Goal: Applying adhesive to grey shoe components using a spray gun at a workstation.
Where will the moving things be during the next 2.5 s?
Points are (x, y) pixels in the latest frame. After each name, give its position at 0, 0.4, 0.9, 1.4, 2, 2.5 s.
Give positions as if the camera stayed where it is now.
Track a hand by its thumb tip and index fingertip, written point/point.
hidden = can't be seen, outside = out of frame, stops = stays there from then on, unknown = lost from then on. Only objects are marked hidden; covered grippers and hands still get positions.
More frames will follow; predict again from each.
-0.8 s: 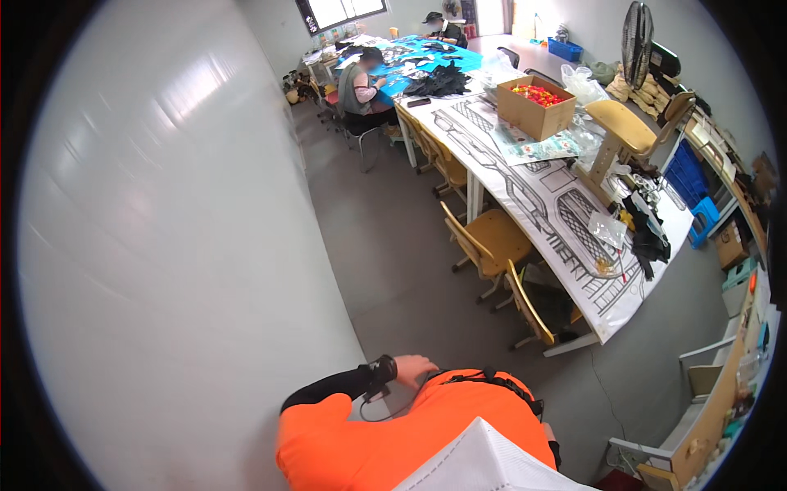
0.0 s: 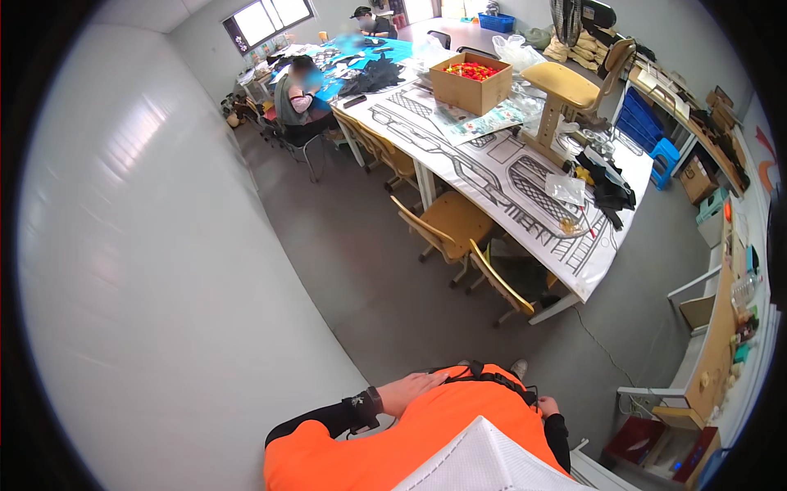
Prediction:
white face mask: (482, 462) (482, 462) (482, 462) (438, 480) (336, 475) (322, 473)
left hand: (428, 409)/(445, 375) (544, 433)/(553, 431) outside outside (405, 475)/(422, 474) (388, 450)/(419, 451)
right hand: (531, 401)/(533, 402) (535, 413)/(535, 415) outside unknown

